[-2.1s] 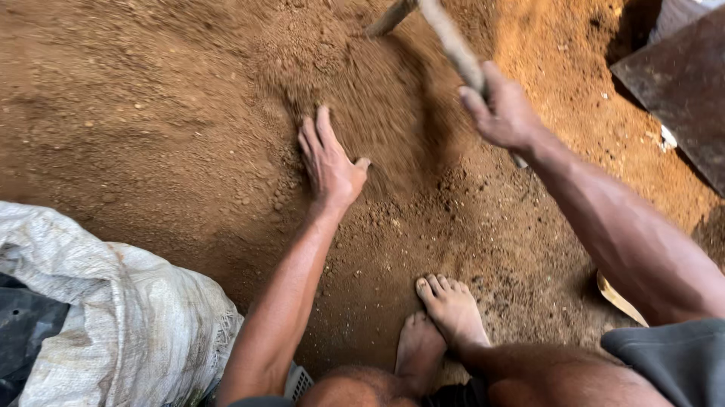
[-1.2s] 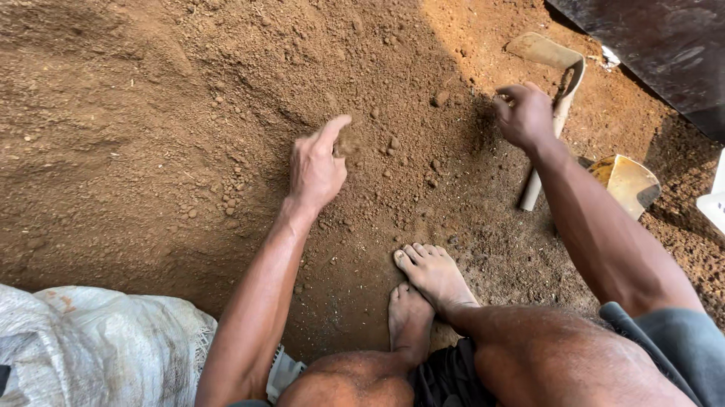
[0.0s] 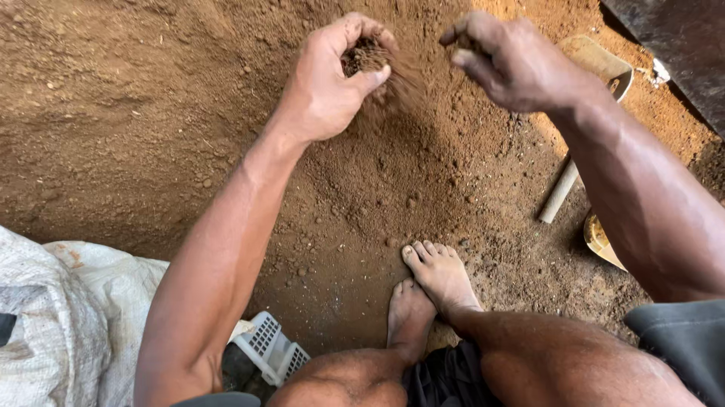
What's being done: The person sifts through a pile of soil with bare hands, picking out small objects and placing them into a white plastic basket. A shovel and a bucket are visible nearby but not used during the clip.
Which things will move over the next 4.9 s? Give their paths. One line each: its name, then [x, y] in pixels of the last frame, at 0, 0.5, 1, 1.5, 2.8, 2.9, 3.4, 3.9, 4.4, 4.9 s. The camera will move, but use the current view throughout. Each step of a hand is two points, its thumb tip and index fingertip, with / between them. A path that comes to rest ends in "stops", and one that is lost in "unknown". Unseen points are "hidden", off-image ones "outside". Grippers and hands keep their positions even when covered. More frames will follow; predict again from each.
left hand: [387, 73]/[393, 51] [458, 58]/[462, 36] [410, 112]/[403, 106] [363, 130]/[375, 124] [409, 111]/[407, 111] [418, 111]/[405, 115] [413, 145]/[398, 144] [407, 177]/[399, 174] [394, 183]/[388, 181] [398, 188]/[391, 183]
right hand: [453, 58]/[453, 52] [460, 52]/[457, 46] [475, 98]/[463, 75] [447, 96]/[446, 97] [473, 136]/[481, 127] [469, 133]/[473, 118] [497, 136]/[492, 134] [481, 107]/[482, 103] [495, 99]/[490, 103] [482, 114]/[483, 117]

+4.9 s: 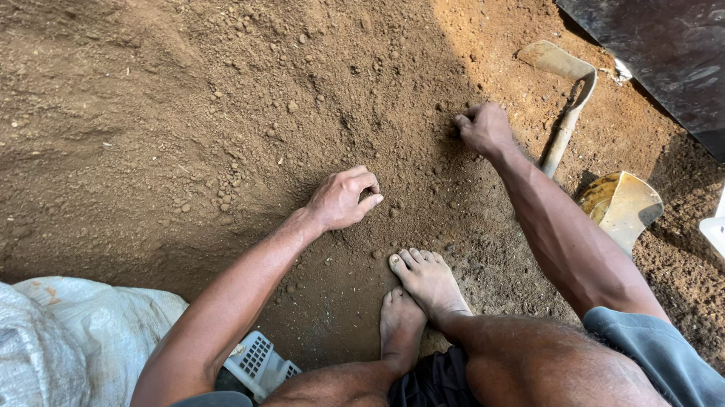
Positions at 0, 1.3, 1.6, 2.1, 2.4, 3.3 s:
left hand: [378, 199]/[371, 195] [375, 184]/[368, 178] [321, 166]/[317, 158] [290, 161]/[284, 152] [334, 147]/[330, 140] [411, 99]/[412, 65]
right hand: [459, 117]/[461, 119] [358, 99]/[358, 98] [399, 94]/[401, 97] [336, 275]/[318, 274] [361, 278]/[342, 273] [426, 288]/[420, 274]

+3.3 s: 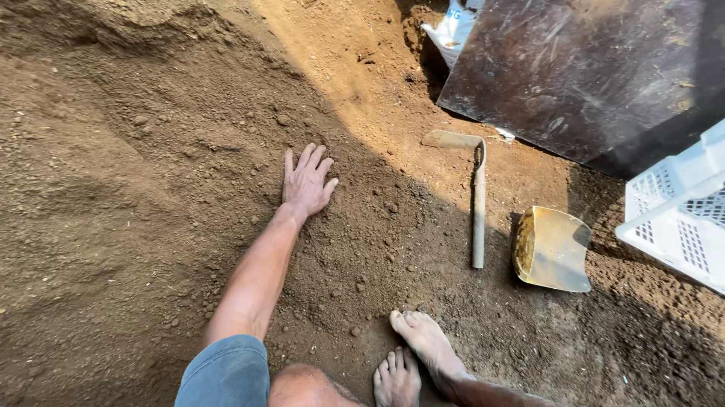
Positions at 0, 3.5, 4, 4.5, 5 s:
grey plastic tub: hidden [490, 180] [490, 179] [464, 138] [450, 127]
left hand: [336, 181]/[330, 159] outside outside outside outside/[282, 2]
right hand: [406, 336]/[396, 324] [549, 229]/[542, 228] [549, 231]/[542, 233] [527, 189]/[519, 187] [517, 174]/[508, 173]

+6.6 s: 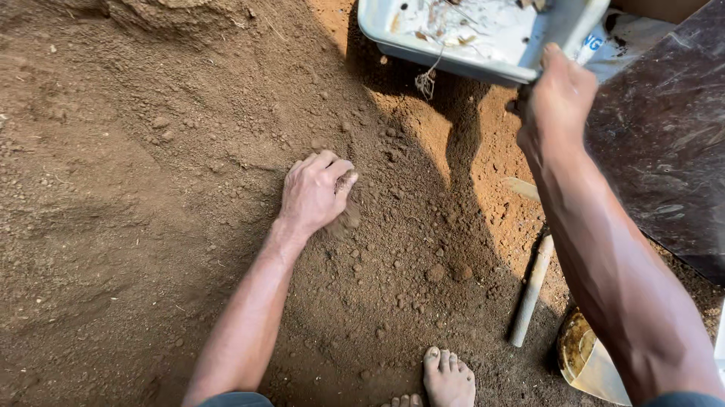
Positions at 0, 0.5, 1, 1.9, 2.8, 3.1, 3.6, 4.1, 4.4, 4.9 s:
grey plastic tub: [481, 23] [437, 62] stops
left hand: [344, 178]/[347, 167] [303, 148]/[324, 142] [368, 187]/[375, 177] [385, 210]/[402, 211] [387, 216]/[388, 201] [393, 228]/[392, 215] [397, 240]/[398, 228] [390, 235]/[387, 224] [385, 227]/[382, 214] [376, 194]/[365, 159]
right hand: [552, 53]/[528, 68] [527, 82]/[512, 91] [479, 192]/[468, 186] [443, 237]/[442, 234] [475, 125]/[480, 124] [444, 235]/[443, 227] [416, 256]/[414, 256] [480, 85]/[494, 53] [451, 117]/[451, 115] [413, 82]/[410, 89]

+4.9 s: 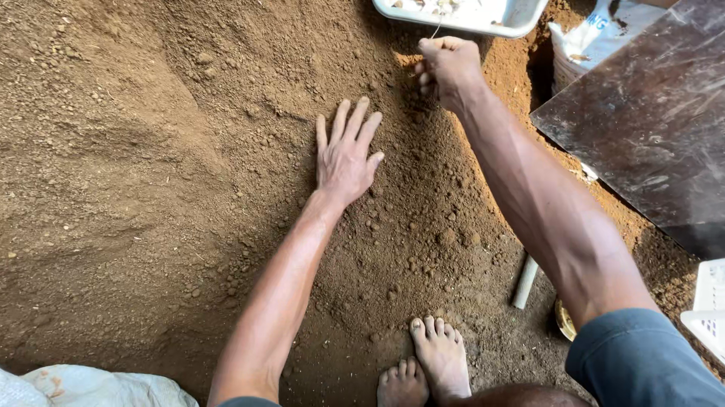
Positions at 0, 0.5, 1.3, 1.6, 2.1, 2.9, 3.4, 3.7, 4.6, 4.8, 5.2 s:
left hand: [382, 155]/[375, 117] [360, 199]/[374, 181] [367, 197]/[372, 186] [366, 202]/[370, 192] [372, 222]/[381, 201] [381, 239]/[398, 229] [384, 244]/[393, 233] [384, 243]/[392, 230] [394, 232]/[402, 218] [403, 229]/[411, 215] [401, 225]/[408, 210]
right hand: [427, 42]/[424, 50] [411, 120]/[407, 92] [447, 161]/[438, 163] [458, 178]/[451, 177] [463, 218]/[469, 222] [448, 233]/[449, 231] [446, 204]/[443, 203] [439, 203]/[439, 203] [473, 187]/[471, 186] [481, 189]/[479, 190] [469, 181]/[469, 182]

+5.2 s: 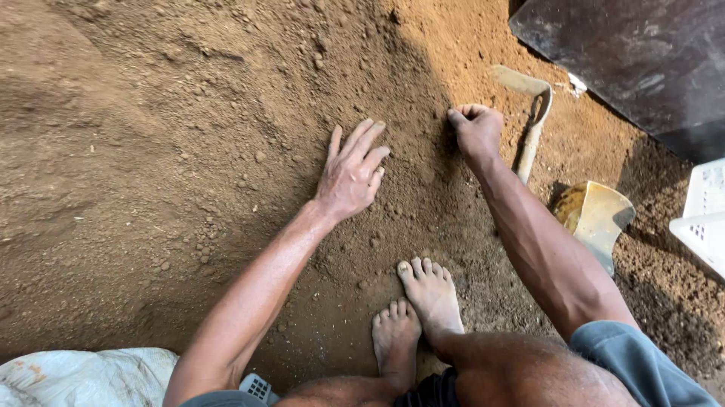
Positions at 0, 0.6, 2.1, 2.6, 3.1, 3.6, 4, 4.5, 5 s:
left hand: [379, 172]/[385, 153] [327, 121]/[333, 115] [252, 67]/[231, 28] [280, 102]/[289, 116] [271, 77]/[284, 97] [323, 130]/[324, 140] [309, 133]/[309, 132] [321, 181]/[303, 161] [348, 186]/[352, 173]

